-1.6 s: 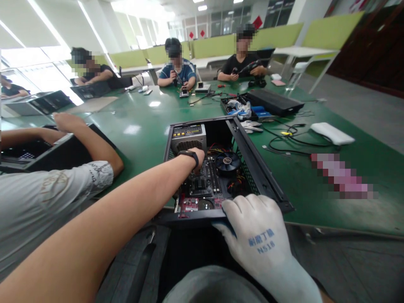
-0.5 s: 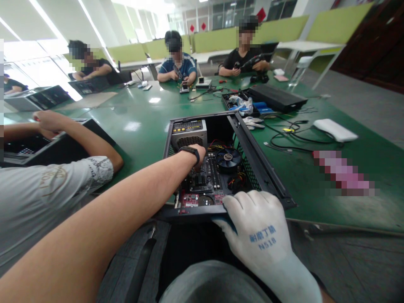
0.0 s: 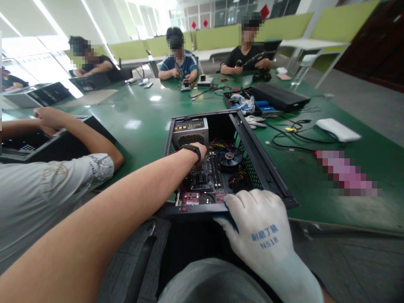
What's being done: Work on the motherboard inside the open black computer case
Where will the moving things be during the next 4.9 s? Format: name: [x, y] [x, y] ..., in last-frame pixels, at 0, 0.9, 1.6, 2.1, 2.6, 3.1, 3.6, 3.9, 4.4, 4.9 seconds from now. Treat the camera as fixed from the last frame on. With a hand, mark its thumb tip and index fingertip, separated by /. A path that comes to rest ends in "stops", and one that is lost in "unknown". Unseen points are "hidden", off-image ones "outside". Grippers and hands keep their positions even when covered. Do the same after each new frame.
open black computer case: [221, 166] [221, 165] [220, 166] [218, 165] [207, 128] [200, 105] [203, 118] [208, 140] [220, 165] [219, 165]
left hand: [195, 171]/[199, 160] [194, 170]/[199, 160] [195, 173]/[199, 162] [210, 161]/[207, 160] [189, 101]/[191, 113] [171, 120]/[172, 130] [170, 117]/[170, 119] [196, 134]/[193, 126] [201, 161]/[204, 156] [195, 172]/[199, 160]
right hand: [221, 213]/[229, 206] [222, 213]/[229, 206] [222, 212]/[228, 206] [221, 211]/[230, 208] [204, 143]/[215, 135] [201, 112]/[205, 105] [199, 132]/[207, 124] [205, 163]/[216, 157] [220, 209]/[229, 204] [219, 210]/[229, 205]

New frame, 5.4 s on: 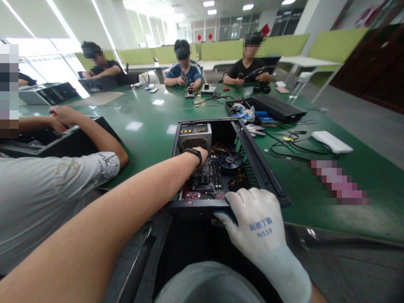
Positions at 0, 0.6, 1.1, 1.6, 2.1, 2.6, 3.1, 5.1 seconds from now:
left hand: [196, 174]/[201, 164] [198, 170]/[201, 163] [197, 171]/[201, 163] [197, 170]/[201, 163] [196, 171]/[201, 163] [197, 171]/[201, 164] [197, 171]/[201, 163] [206, 167]/[202, 162]

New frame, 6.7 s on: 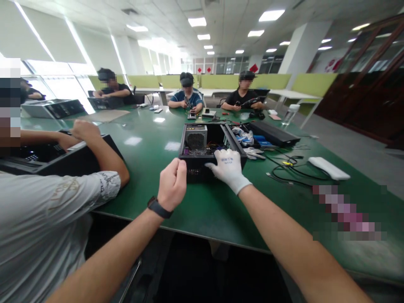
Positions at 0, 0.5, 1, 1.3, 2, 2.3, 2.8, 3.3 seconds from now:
open black computer case: [212, 153] [207, 136] [210, 146] [218, 164] [235, 196] stops
left hand: [184, 162]/[181, 176] [187, 196]/[187, 206] [187, 184]/[190, 183] [209, 163]/[207, 148] [211, 190]/[210, 184] [205, 195]/[206, 186] [204, 199]/[207, 185] [203, 198]/[207, 186]
right hand: [207, 164]/[217, 157] [208, 142]/[212, 136] [209, 157]/[215, 150] [215, 183]/[225, 177] [234, 248]/[244, 241] stops

